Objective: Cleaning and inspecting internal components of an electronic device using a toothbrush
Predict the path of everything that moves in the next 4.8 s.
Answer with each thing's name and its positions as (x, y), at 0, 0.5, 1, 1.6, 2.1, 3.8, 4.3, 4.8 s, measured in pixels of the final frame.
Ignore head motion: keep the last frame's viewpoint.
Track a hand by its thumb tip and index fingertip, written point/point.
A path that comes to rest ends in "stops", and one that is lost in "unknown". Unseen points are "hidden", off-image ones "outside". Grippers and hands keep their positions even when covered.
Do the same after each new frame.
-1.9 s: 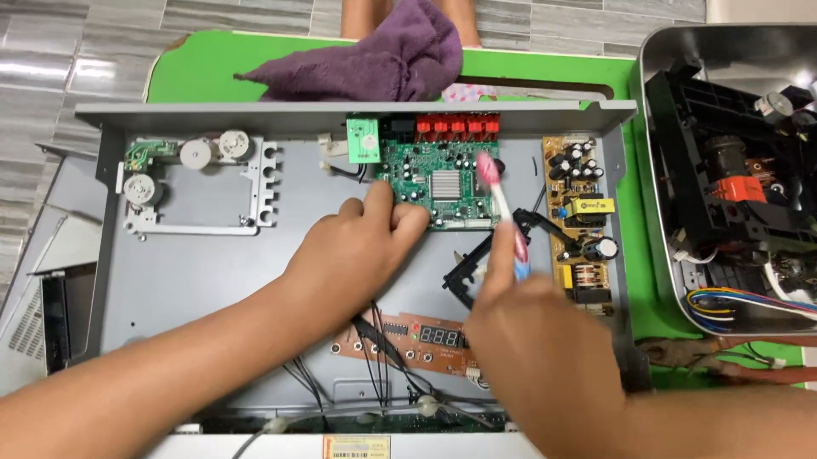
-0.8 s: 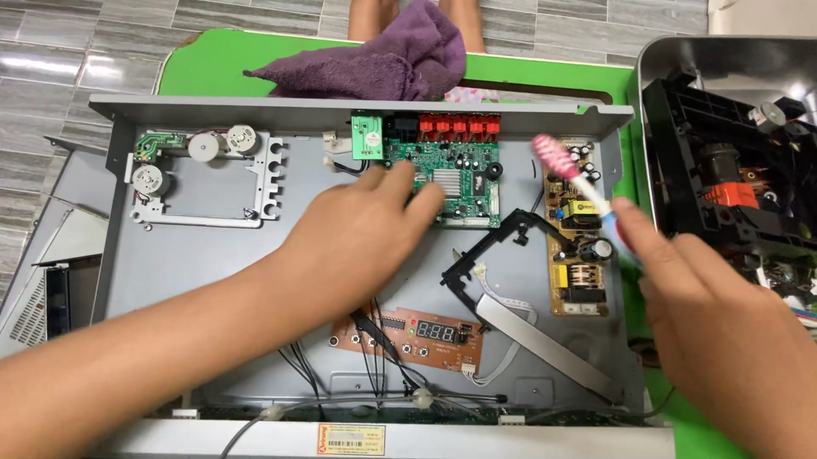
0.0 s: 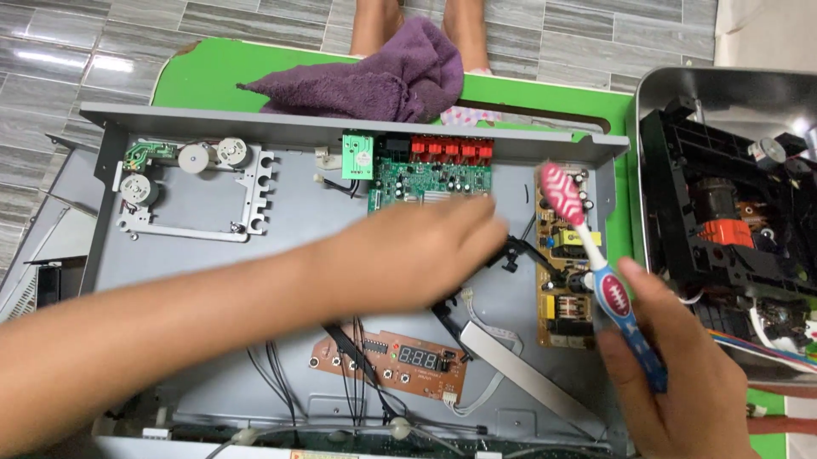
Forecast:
pink, white and blue toothbrush: (600, 270) (507, 253) (509, 253) (550, 277) (533, 334) (542, 403) (523, 407) (519, 407)
black plastic bracket: (500, 251) (500, 251) (500, 251) (500, 251) (522, 292) hidden hidden hidden
thin metal rod: (529, 227) (529, 227) (529, 227) (529, 227) hidden hidden hidden (533, 246)
left hand: (474, 250)/(484, 232) (393, 308)/(428, 247) (393, 306)/(417, 255) (370, 286)/(377, 271) (543, 308)/(563, 297) unknown
right hand: (608, 342)/(630, 271) (557, 310)/(526, 240) (546, 311)/(526, 245) (597, 348)/(563, 270) (562, 393)/(545, 313) (597, 455)/(551, 390) (577, 450)/(536, 397) (571, 447)/(532, 396)

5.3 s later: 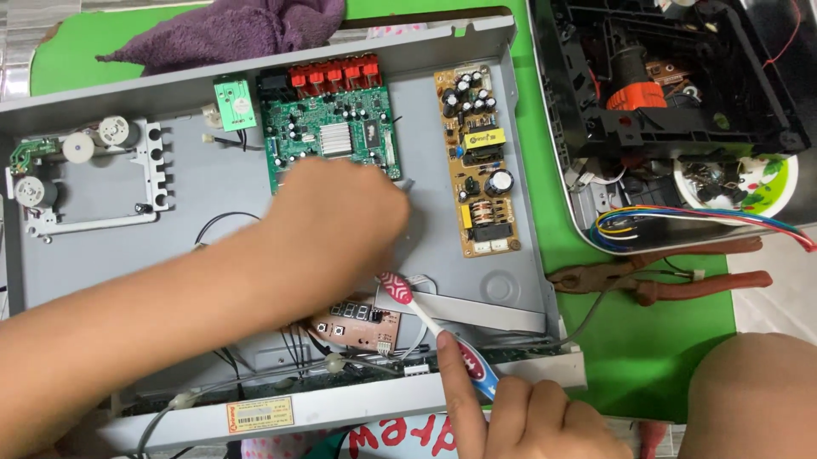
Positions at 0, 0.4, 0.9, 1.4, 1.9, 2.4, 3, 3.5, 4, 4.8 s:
pink, white and blue toothbrush: (447, 339) (441, 331) (509, 307) (544, 257) (493, 297) (459, 318) (495, 279) (526, 264) (524, 262) (330, 244)
thin metal rod: (406, 187) (500, 141) (659, 62) (659, 62) (659, 62) hidden hidden hidden hidden hidden
wide white flat ribbon cable: (462, 311) (462, 311) (462, 311) (467, 296) (422, 47) (646, 53) hidden hidden hidden hidden
brown display circuit board: (336, 323) (336, 323) (336, 323) (336, 323) (336, 323) (336, 323) (342, 331) (302, 323) (275, 315) (275, 315)
looped black wire bundle: (274, 326) (274, 326) (274, 326) (274, 326) (274, 326) (274, 326) (274, 326) (236, 356) (184, 360) (188, 394)
left hand: (374, 226)/(363, 218) (667, 63)/(665, 17) (392, 222)/(385, 198) (378, 292)/(388, 268) (294, 23)/(295, 1) (556, 41)/outside (333, 345)/(344, 284) (252, 317)/(292, 291) (198, 332)/(210, 314) (238, 359)/(225, 343)
right hand: (519, 372)/(457, 323) (517, 378)/(452, 320) (564, 340)/(519, 301) (607, 320)/(566, 252) (574, 341)/(542, 279) (533, 343)/(501, 302) (574, 319)/(521, 268) (567, 324)/(545, 274) (558, 325)/(544, 273) (409, 270)/(332, 228)

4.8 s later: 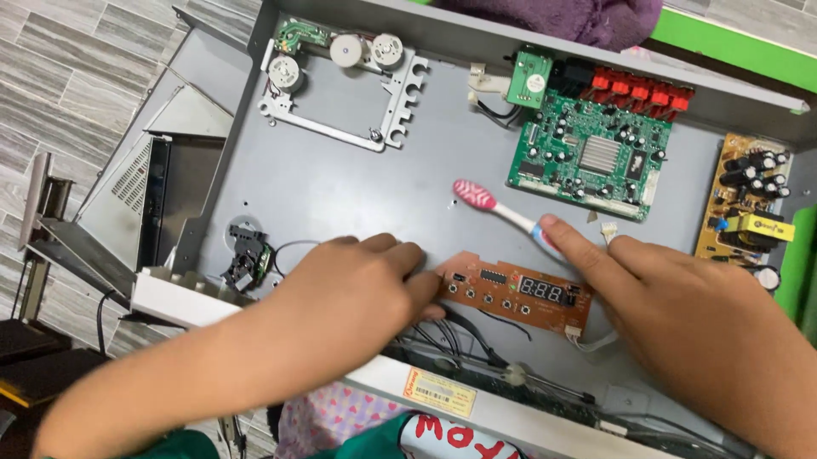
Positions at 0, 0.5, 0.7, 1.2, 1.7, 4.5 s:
pink, white and blue toothbrush: (541, 233) (542, 276) (536, 280) (532, 176) (484, 148) hidden
looped black wire bundle: (411, 329) (429, 321) (425, 321) (325, 286) (324, 285) (407, 254)
left hand: (436, 310)/(418, 286) (449, 331)/(416, 309) (443, 335)/(409, 314) (445, 331)/(418, 318) (449, 332)/(421, 318) outside
right hand: (622, 297)/(561, 219) (625, 340)/(559, 260) (619, 344)/(558, 270) (603, 245)/(543, 168) (577, 215)/(483, 131) unknown

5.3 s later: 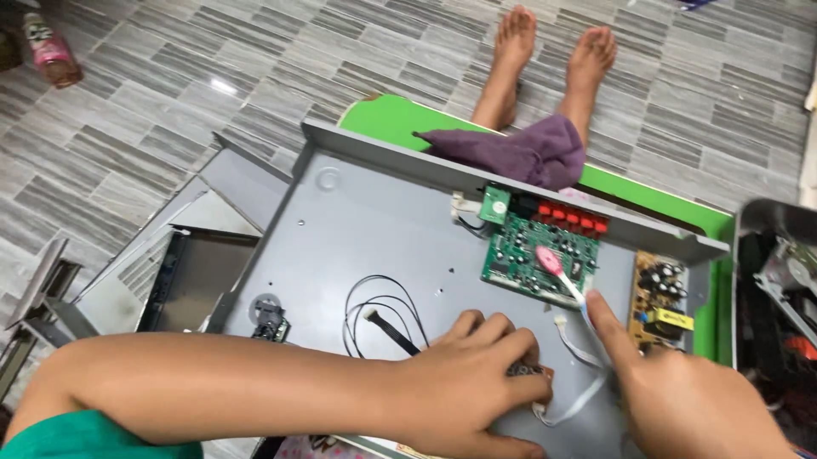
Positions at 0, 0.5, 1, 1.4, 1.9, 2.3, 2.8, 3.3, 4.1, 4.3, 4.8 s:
pink, white and blue toothbrush: (586, 305) (545, 239) (549, 234) (553, 240) (551, 275) (547, 275) (539, 264) (541, 245) (528, 270) (539, 245) (521, 279)
brown display circuit board: (521, 375) (521, 387) hidden hidden hidden hidden hidden hidden (457, 358) (455, 364) (462, 366)
left hand: (533, 453)/(534, 401) (508, 425)/(523, 413) (519, 419)/(535, 410) (516, 416)/(526, 406) (511, 414)/(518, 405) (520, 428)/(546, 391) (529, 419)/(552, 386) (532, 426)/(554, 394) (537, 437)/(557, 410) (547, 434)/(569, 405) (544, 423)/(575, 404)
right hand: (655, 395)/(601, 290) (594, 326)/(552, 232) (601, 327)/(558, 234) (623, 322)/(568, 231) (615, 327)/(565, 262) (611, 324)/(559, 262) (593, 313)/(553, 250) (603, 324)/(552, 244) (587, 327)/(543, 259) (580, 316)/(547, 245) (580, 333)/(530, 275)

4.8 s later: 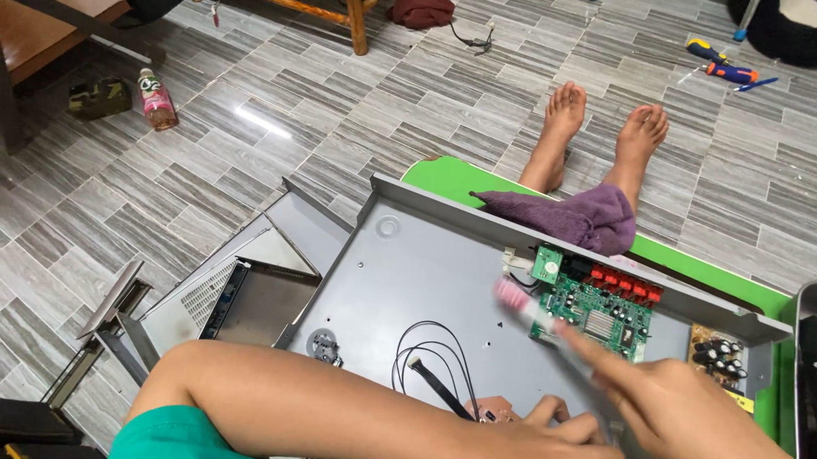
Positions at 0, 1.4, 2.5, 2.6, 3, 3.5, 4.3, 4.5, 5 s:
pink, white and blue toothbrush: (559, 330) (552, 299) (580, 299) (570, 316) (571, 320) (581, 296) (572, 308) (582, 296) (573, 308)
right hand: (618, 389)/(568, 327) (589, 372)/(554, 297) (625, 370)/(591, 302) (621, 380)/(581, 315) (630, 380)/(588, 314) (626, 368)/(590, 302) (620, 372)/(584, 309) (623, 367)/(591, 300) (621, 374)/(584, 309)

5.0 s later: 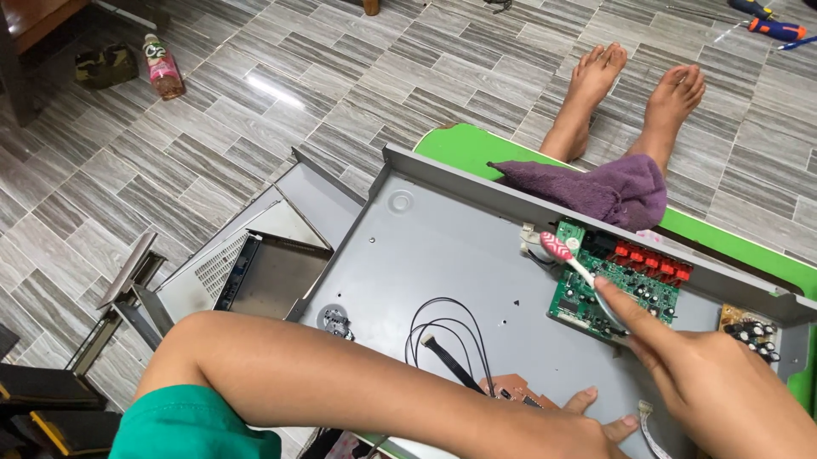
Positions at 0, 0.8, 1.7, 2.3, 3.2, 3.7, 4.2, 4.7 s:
pink, white and blue toothbrush: (596, 284) (600, 273) (599, 277) (612, 277) (619, 273) (622, 271) (618, 269) (613, 269)
right hand: (646, 353)/(608, 285) (641, 351)/(611, 278) (646, 353)/(611, 277) (662, 344)/(622, 273) (669, 338)/(634, 274) (664, 346)/(634, 275) (681, 343)/(631, 272) (710, 366)/(622, 272)

